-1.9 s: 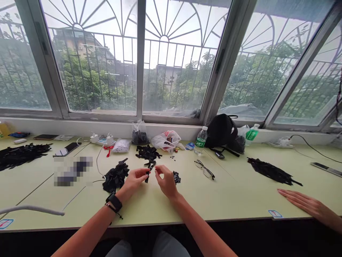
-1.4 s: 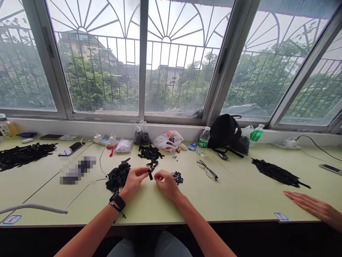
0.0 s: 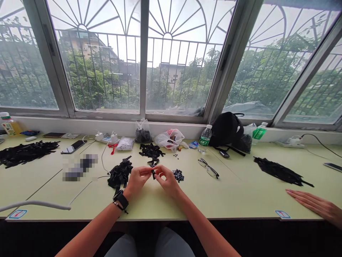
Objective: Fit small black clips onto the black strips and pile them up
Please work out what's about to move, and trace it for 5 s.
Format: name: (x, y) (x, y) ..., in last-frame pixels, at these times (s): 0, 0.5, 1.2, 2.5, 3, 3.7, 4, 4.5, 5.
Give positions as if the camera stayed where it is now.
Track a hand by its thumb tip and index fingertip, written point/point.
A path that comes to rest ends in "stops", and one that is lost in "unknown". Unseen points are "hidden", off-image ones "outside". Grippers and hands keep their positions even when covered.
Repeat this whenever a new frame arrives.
short black strip: (153, 174) (151, 176) (151, 176) (156, 185) stops
small black clip: hidden hidden hidden hidden (174, 172) (174, 172) (161, 177) hidden hidden
left hand: (153, 174)/(155, 171) (153, 172)/(154, 174) (149, 174)/(148, 177) (157, 186)/(161, 179) (158, 187)/(161, 179) (158, 187)/(161, 177) (158, 187)/(161, 178) (158, 187)/(162, 181) (155, 188)/(161, 183)
right hand: (157, 176)/(153, 171) (156, 172)/(155, 171) (155, 175)/(157, 178) (172, 172)/(171, 173) (171, 173)/(170, 174) (170, 170)/(170, 171) (162, 177)/(160, 177) (160, 182)/(157, 183) (160, 185)/(157, 186)

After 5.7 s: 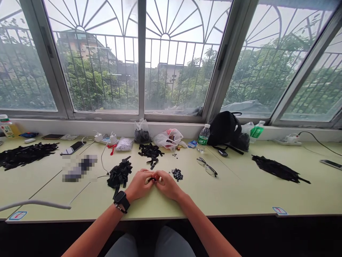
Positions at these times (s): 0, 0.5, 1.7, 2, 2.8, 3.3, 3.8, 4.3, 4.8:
short black strip: hidden hidden hidden hidden hidden hidden (123, 169) (141, 165) (153, 170)
left hand: (154, 181)/(159, 183) (154, 175)/(156, 169) (149, 169)/(152, 170) (152, 174)/(154, 175) (152, 175)/(154, 177) (151, 180)/(152, 178) (151, 181)/(152, 180) (149, 175)/(149, 172) (152, 173)/(153, 173)
right hand: (159, 183)/(154, 180) (157, 174)/(160, 171) (157, 174)/(153, 169) (154, 181)/(151, 175) (150, 168)/(147, 165) (134, 170)/(131, 171) (126, 172)/(123, 174) (144, 167)/(143, 165) (156, 171)/(155, 171)

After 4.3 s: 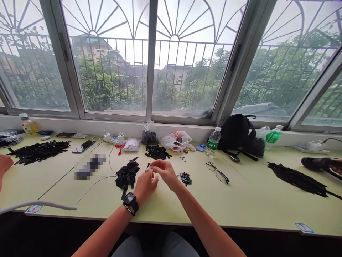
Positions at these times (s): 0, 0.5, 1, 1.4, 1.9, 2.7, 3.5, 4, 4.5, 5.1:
short black strip: (149, 167) (160, 173) (157, 176) (162, 175) (152, 174) (158, 173) (160, 174) (162, 174) (161, 176) (161, 179)
left hand: (156, 177)/(156, 175) (159, 175)/(161, 176) (159, 175)/(158, 181) (158, 177)/(156, 183) (156, 175)/(159, 174) (158, 175)/(161, 174) (161, 175)/(162, 177) (157, 173)/(154, 177) (155, 175)/(153, 179) (155, 181)/(159, 176)
right hand: (152, 169)/(151, 167) (164, 174)/(162, 173) (164, 173)/(162, 170) (162, 176)/(160, 174) (179, 173)/(174, 171) (166, 179)/(163, 177) (165, 172)/(167, 179) (168, 173)/(170, 178) (167, 174)/(169, 179) (166, 175)/(171, 178)

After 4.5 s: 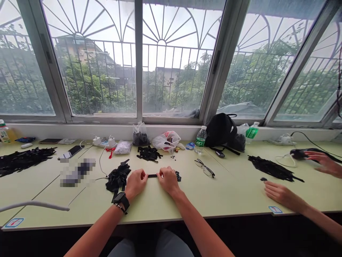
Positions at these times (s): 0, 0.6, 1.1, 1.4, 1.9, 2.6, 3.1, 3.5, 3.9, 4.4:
short black strip: (152, 176) (153, 179) (154, 181) (153, 181) (152, 182) (154, 181) (155, 182) (155, 182) stops
small black clip: hidden hidden hidden hidden hidden (170, 174) (168, 172) (162, 173) (154, 179) hidden
left hand: (147, 175)/(145, 179) (147, 181)/(150, 176) (150, 188)/(159, 175) (151, 187)/(156, 173) (151, 181)/(155, 175) (157, 190)/(156, 174) (158, 191)/(157, 172) (158, 192)/(157, 168) (157, 192)/(156, 168) (156, 191)/(155, 169)
right hand: (159, 173)/(161, 178) (157, 174)/(162, 177) (160, 171)/(164, 174) (157, 171)/(162, 175) (154, 186)/(164, 186) (173, 177)/(170, 176) (170, 173)/(168, 174) (163, 173)/(162, 175) (157, 180)/(153, 179) (156, 182)/(154, 184)

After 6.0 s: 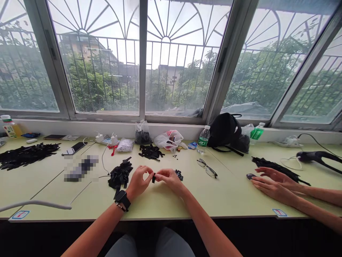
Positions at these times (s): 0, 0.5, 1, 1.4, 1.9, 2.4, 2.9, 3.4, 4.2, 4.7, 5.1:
short black strip: hidden hidden hidden (127, 161) (132, 163) (132, 164) (152, 178) (156, 174) (152, 177) (152, 171) (152, 173)
left hand: (153, 173)/(154, 176) (142, 172)/(143, 168) (139, 171)/(131, 167) (135, 168)/(132, 161) (131, 166)/(133, 160) (134, 163)/(134, 162) (153, 173)/(155, 171) (154, 176)/(157, 176) (150, 175)/(154, 175) (151, 174)/(154, 170) (150, 177)/(155, 175)
right hand: (157, 176)/(156, 181) (157, 175)/(155, 174) (157, 176)/(156, 177) (157, 176)/(156, 178) (157, 177)/(157, 180) (157, 177)/(157, 181) (153, 183)/(152, 177) (158, 172)/(159, 176) (177, 173)/(175, 174) (175, 176)/(173, 177) (170, 177)/(168, 179)

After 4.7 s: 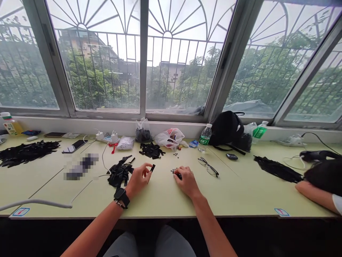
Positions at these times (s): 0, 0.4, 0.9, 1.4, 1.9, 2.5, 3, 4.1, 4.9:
short black strip: (152, 169) (153, 172) (154, 175) (159, 176) (159, 183) (156, 182) stops
small black clip: hidden (171, 175) (159, 184) (159, 183) hidden hidden hidden hidden hidden
left hand: (151, 173)/(155, 168) (150, 175)/(156, 173) (152, 175)/(158, 176) (157, 177)/(158, 181) (155, 182)/(152, 185) (152, 186)/(162, 182) (155, 183)/(159, 177) (157, 184)/(159, 171) (156, 183)/(157, 171)
right hand: (176, 175)/(174, 176) (171, 176)/(169, 177) (162, 181)/(159, 182) (163, 176)/(163, 181) (163, 182)/(167, 188) (173, 173)/(171, 174) (173, 171)/(171, 171) (157, 175)/(151, 170) (159, 181)/(154, 180)

